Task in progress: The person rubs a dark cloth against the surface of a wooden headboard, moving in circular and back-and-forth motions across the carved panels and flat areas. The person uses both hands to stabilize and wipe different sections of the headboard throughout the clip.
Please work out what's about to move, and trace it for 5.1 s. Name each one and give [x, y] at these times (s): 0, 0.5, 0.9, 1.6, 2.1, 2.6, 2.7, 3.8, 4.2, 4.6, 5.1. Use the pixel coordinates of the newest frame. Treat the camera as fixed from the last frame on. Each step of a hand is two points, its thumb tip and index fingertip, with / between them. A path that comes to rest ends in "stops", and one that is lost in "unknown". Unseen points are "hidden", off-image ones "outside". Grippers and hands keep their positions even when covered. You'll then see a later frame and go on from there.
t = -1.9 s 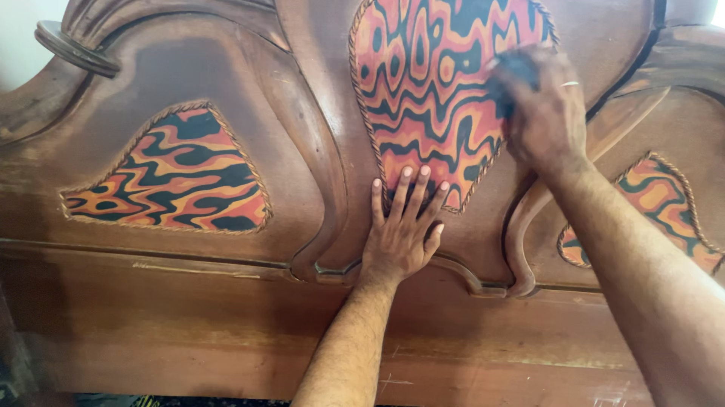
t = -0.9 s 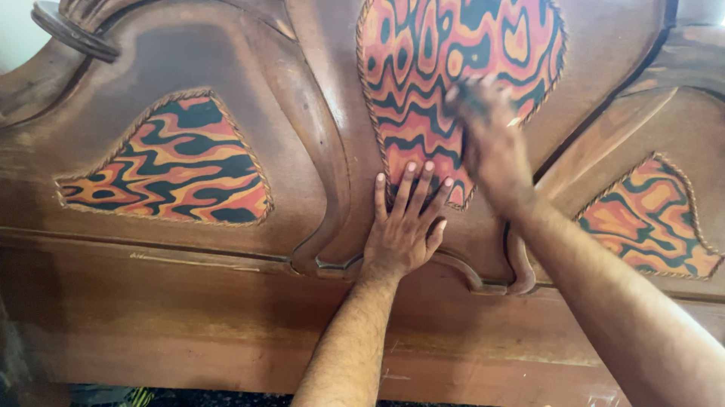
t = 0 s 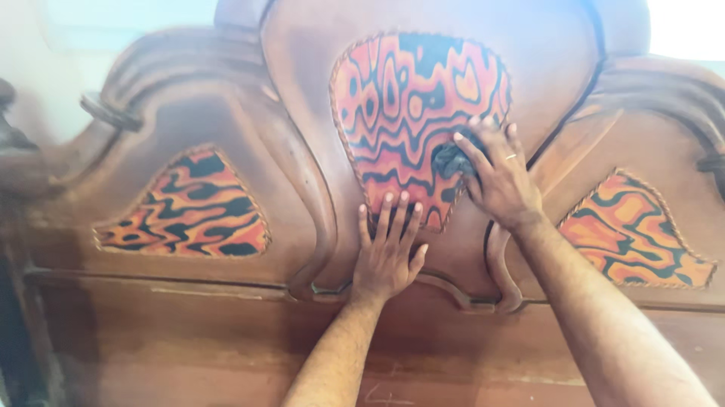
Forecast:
dark cloth: [454, 157] [468, 161] [466, 180] [465, 143] [447, 114] [358, 67] [362, 85] [308, 145] [271, 91] [258, 67] [203, 26]
left hand: [425, 246]/[417, 202] [458, 211]/[464, 164] [442, 191]/[463, 171] [447, 152]/[463, 136] [461, 138]/[460, 108] [356, 94]/[367, 74] [357, 108]/[368, 91] [308, 180]/[311, 164] [273, 115]/[268, 98] [271, 114]/[266, 57] [235, 72]/[203, 11]
right hand: [464, 175]/[463, 135] [465, 182]/[479, 124] [459, 193]/[487, 124] [452, 190]/[471, 139] [453, 188]/[467, 137] [455, 187]/[465, 134] [454, 188]/[466, 134] [451, 187]/[462, 134] [454, 188]/[464, 137] [450, 187]/[462, 139] [447, 184]/[460, 134]

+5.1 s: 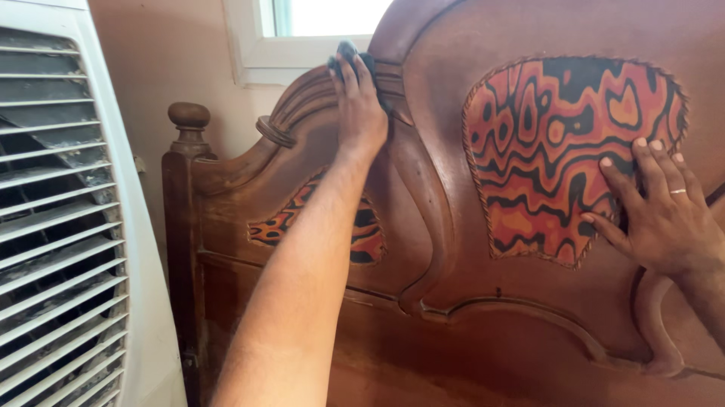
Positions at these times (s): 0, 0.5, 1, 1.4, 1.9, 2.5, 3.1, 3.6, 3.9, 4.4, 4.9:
dark cloth: [352, 64] [423, 139] [462, 266] [436, 181] [369, 43] [420, 95] [457, 165] [473, 247] [459, 295] [444, 308] [441, 227]
left hand: [372, 101]/[354, 52] [413, 183]/[430, 142] [440, 302]/[461, 272] [421, 220]/[435, 186] [384, 86]/[374, 43] [423, 124]/[425, 91] [458, 198]/[464, 162] [469, 277]/[478, 252] [450, 326]/[463, 302] [434, 317]/[444, 311] [443, 228]/[440, 209]
right hand: [587, 217]/[609, 161] [592, 221]/[614, 164] [592, 220]/[614, 163] [586, 219]/[607, 164] [581, 219]/[600, 163] [586, 221]/[607, 164] [593, 224]/[614, 165] [594, 225]/[617, 166] [593, 228]/[616, 168] [586, 235]/[604, 178] [441, 255]/[445, 207]

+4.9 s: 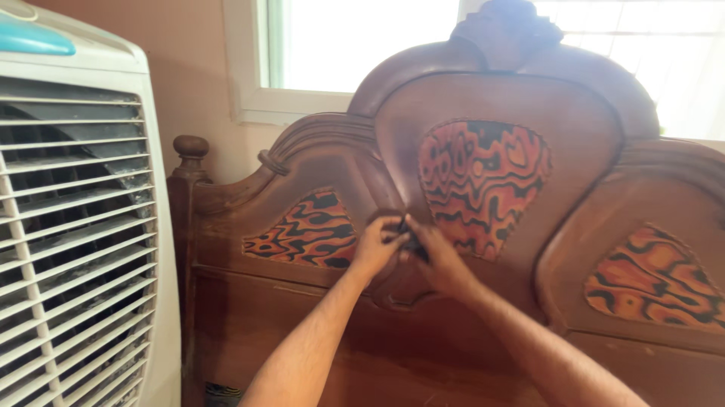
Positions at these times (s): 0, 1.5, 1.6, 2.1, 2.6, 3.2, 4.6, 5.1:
dark cloth: [404, 236] [520, 77] [501, 70] [415, 100] [582, 91] [571, 102] [550, 215] [518, 299]
left hand: [406, 239]/[403, 222] [416, 228]/[408, 147] [416, 228]/[407, 148] [410, 228]/[402, 148] [405, 229]/[399, 148] [403, 230]/[396, 150] [404, 228]/[397, 155] [406, 225]/[399, 157]
right hand: [405, 259]/[408, 220] [497, 105]/[520, 65] [461, 103]/[488, 60] [429, 125]/[409, 113] [581, 122]/[563, 98] [578, 133]/[554, 103] [558, 250]/[543, 214] [539, 334]/[510, 303]

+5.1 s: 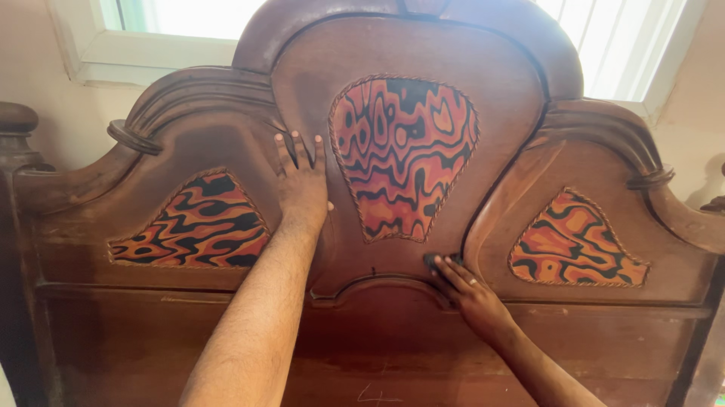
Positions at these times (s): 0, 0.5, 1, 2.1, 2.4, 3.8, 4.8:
dark cloth: [441, 266] [430, 266] [413, 283] [479, 194] [440, 187] [360, 241] [364, 231]
left hand: [331, 208]/[317, 136] [332, 208]/[318, 137] [331, 208]/[317, 135] [329, 208]/[316, 137] [327, 207]/[315, 136] [319, 189]/[315, 134] [319, 181]/[317, 134]
right hand: [460, 294]/[435, 271] [457, 301]/[431, 268] [442, 303]/[412, 284] [491, 222]/[474, 193] [456, 214]/[439, 183] [393, 249]/[360, 238] [395, 240]/[364, 231]

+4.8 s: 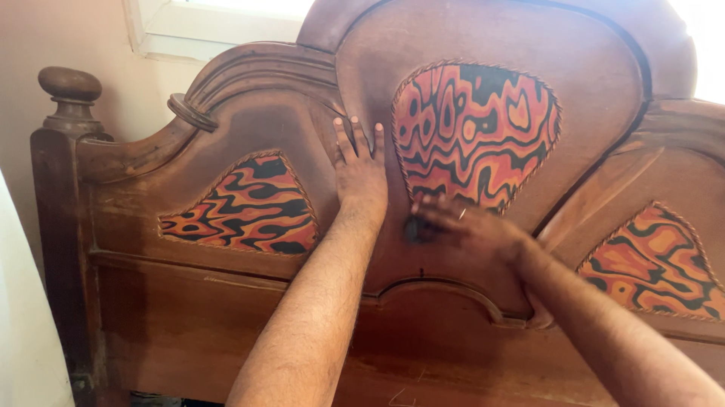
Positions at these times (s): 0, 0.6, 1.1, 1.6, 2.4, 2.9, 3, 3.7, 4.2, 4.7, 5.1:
dark cloth: [417, 228] [448, 84] [427, 206] [437, 207] [395, 166] [415, 181] [416, 185] [406, 170] [415, 143] [436, 178] [410, 161]
left hand: [373, 172]/[377, 121] [373, 175]/[377, 123] [385, 198]/[378, 122] [426, 215]/[445, 170] [362, 143]/[376, 123] [403, 188]/[419, 171] [399, 186]/[415, 174] [381, 165]/[396, 152] [396, 117]/[411, 101] [422, 177]/[429, 165] [385, 138]/[391, 131]
right hand: [449, 241]/[417, 228] [441, 117]/[446, 77] [442, 219]/[425, 200] [441, 221]/[434, 194] [443, 213]/[431, 182] [443, 209]/[433, 178] [444, 206]/[435, 180] [430, 214]/[428, 181] [437, 205]/[432, 181] stops

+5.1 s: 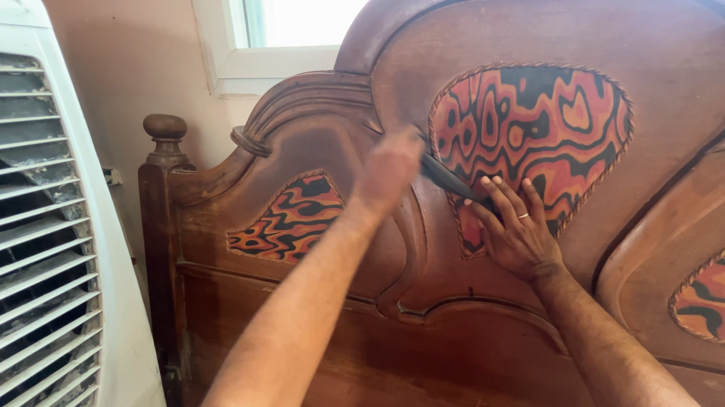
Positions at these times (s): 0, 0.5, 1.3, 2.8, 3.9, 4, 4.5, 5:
dark cloth: [444, 175] [381, 147] [417, 193] [265, 102] [280, 163] [279, 167] [271, 179] [329, 131]
left hand: [414, 153]/[420, 146] [399, 170]/[385, 139] [404, 222]/[421, 207] [280, 107]/[248, 96] [293, 175]/[276, 163] [293, 177]/[275, 170] [286, 183]/[265, 177] [357, 153]/[343, 130]

